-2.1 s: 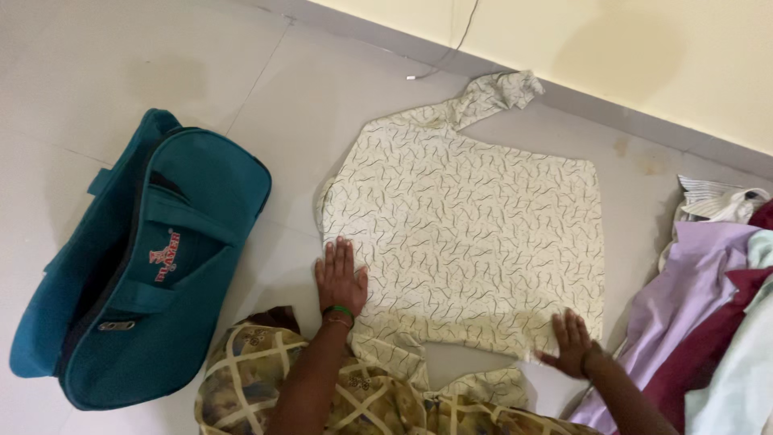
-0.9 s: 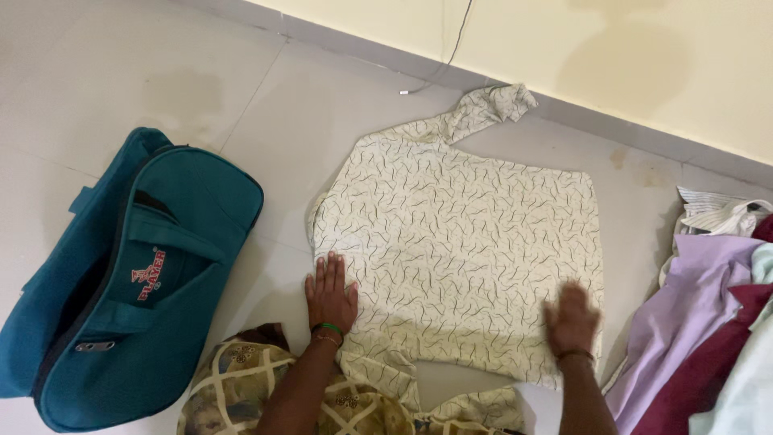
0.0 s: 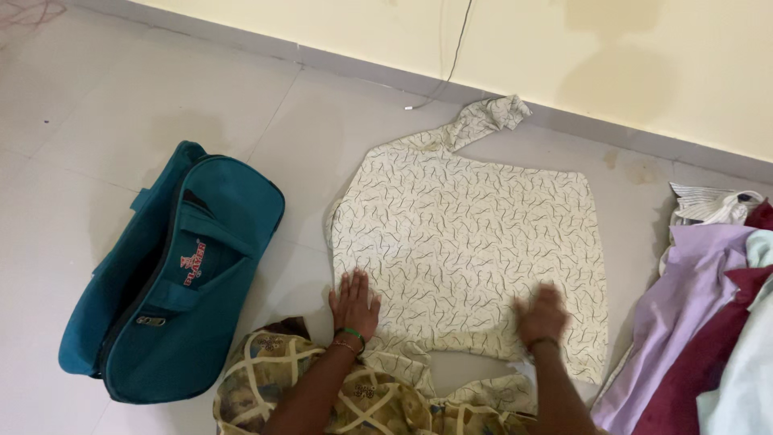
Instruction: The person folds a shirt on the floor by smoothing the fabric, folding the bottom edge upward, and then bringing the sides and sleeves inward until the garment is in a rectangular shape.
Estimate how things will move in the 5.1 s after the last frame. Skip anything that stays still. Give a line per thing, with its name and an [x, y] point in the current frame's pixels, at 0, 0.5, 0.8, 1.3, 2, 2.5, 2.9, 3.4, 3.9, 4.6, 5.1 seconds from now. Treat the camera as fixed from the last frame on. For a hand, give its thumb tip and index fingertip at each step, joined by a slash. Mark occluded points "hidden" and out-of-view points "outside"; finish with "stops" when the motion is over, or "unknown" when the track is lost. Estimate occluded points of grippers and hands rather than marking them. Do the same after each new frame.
left hand: [378, 296]/[363, 271] [386, 237]/[388, 216] [394, 250]/[385, 223] [395, 255]/[386, 227] [409, 199]/[396, 177] [395, 198]/[383, 172] [396, 202]/[384, 179] [403, 262]/[395, 232] [421, 290]/[411, 256] [417, 317]/[407, 284] [427, 384]/[434, 342]
right hand: [514, 300]/[544, 284] [392, 245]/[397, 224] [405, 248]/[413, 223] [600, 287]/[629, 277] [403, 213]/[404, 193] [546, 194]/[561, 179] [551, 230]/[572, 213] [556, 277]/[577, 255] [502, 324]/[521, 289] [595, 354]/[627, 337] [599, 402]/[597, 373]

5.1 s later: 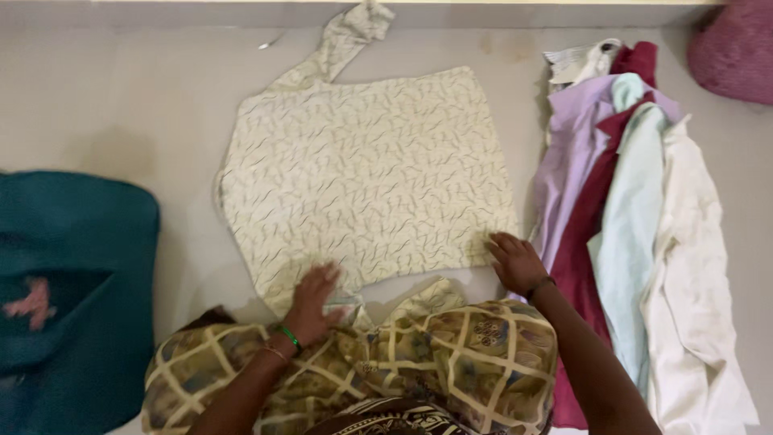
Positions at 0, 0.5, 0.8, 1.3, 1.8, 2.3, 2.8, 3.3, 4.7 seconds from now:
cream shirt with black squiggle pattern: [366, 179] [366, 183] [367, 185] [367, 182] [365, 164] [356, 162] [357, 159] [353, 161] [352, 192]
left hand: [343, 309]/[338, 270] [359, 346]/[366, 330] [341, 336]/[350, 328] [329, 304]/[325, 304] [261, 158]/[266, 168] [260, 223]/[242, 218] [251, 210]/[252, 212] [248, 202]/[240, 193] [217, 281]/[212, 251]
right hand: [494, 264]/[488, 241] [498, 270]/[492, 257] [496, 265]/[492, 259] [497, 253]/[496, 251] [488, 181]/[485, 183] [484, 184]/[488, 187] [483, 175]/[488, 183] [478, 170]/[486, 171] [499, 246]/[504, 205]

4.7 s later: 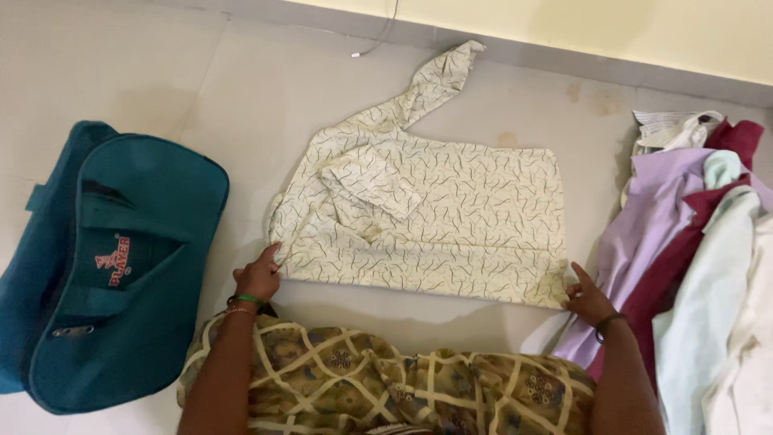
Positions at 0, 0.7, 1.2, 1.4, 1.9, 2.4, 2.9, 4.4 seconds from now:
left hand: [276, 275]/[278, 244] [296, 249]/[295, 232] [330, 227]/[308, 211] [327, 218]/[319, 214] [320, 218]/[314, 212] [351, 263]/[368, 252] [359, 272]/[348, 243] [339, 271]/[312, 242]
right hand: [562, 306]/[574, 265] [546, 269]/[543, 252] [539, 261]/[536, 258] [539, 258]/[536, 258] [544, 248]/[541, 247] [441, 257]/[437, 247] [387, 286]/[397, 250] [478, 254]/[509, 236]

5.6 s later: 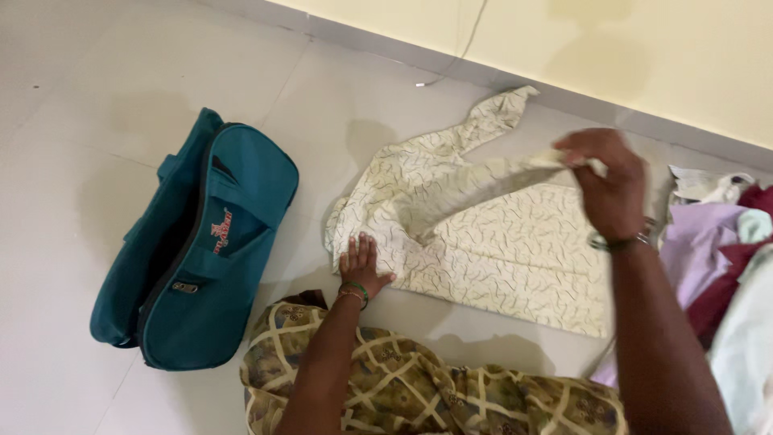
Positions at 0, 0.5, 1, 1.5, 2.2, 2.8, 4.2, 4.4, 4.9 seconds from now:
left hand: [395, 277]/[372, 238] [386, 279]/[365, 242] [366, 258]/[365, 257] [380, 246]/[378, 253] [377, 271]/[371, 273] [373, 280]/[374, 280] [413, 266]/[402, 246] [420, 259]/[410, 237] [419, 261]/[412, 252]
right hand: [569, 150]/[566, 158] [641, 308]/[638, 305] [573, 297]/[577, 295] [569, 285]/[570, 295] [585, 325]/[587, 320] [598, 322]/[601, 311] [577, 303]/[573, 273] [577, 300]/[568, 277] [580, 302]/[572, 295]

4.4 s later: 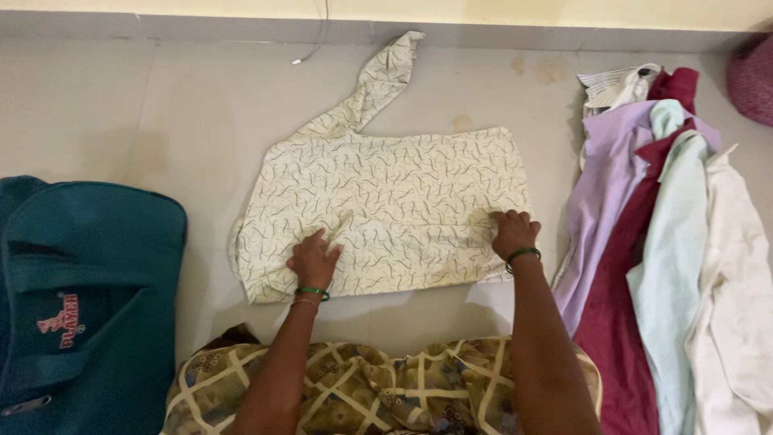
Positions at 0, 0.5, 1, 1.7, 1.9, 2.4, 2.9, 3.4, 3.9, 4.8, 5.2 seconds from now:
left hand: [339, 247]/[322, 228] [340, 248]/[331, 242] [335, 241]/[320, 220] [292, 286]/[294, 287] [286, 277]/[288, 281] [281, 277]/[280, 276] [281, 266]/[288, 264] [297, 252]/[306, 250] [295, 256]/[305, 249] [298, 262]/[284, 242] [362, 275]/[364, 250]
right hand: [505, 236]/[492, 216] [508, 238]/[500, 233] [508, 214]/[499, 201] [505, 225]/[529, 230] [509, 233]/[528, 227] [519, 253]/[538, 262] [477, 247]/[480, 234] [471, 247]/[479, 231] [470, 245]/[479, 230] [449, 243]/[468, 223] [452, 241]/[470, 220]

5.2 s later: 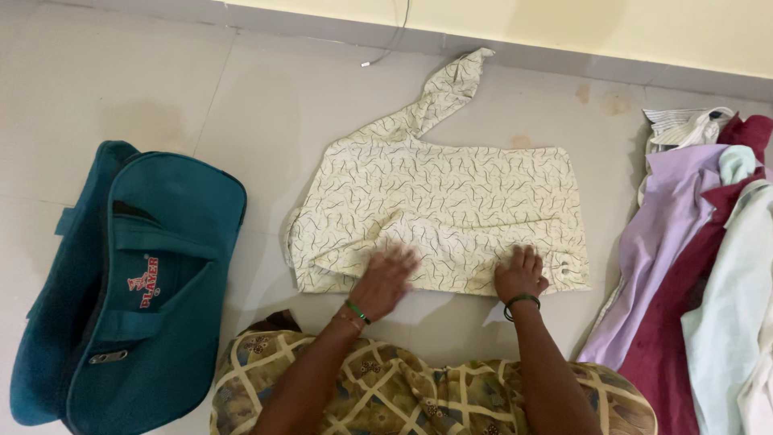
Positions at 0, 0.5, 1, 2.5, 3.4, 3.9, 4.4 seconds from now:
left hand: [410, 286]/[414, 262] [386, 262]/[382, 232] [350, 250]/[333, 224] [326, 261]/[319, 267] [332, 270]/[328, 274] [330, 269]/[324, 263] [336, 269]/[331, 271]
right hand: [498, 265]/[518, 246] [493, 267]/[516, 249] [491, 268]/[514, 248] [489, 260]/[495, 247] [415, 220]/[418, 220] [412, 238]/[416, 227] [413, 229]/[409, 219]

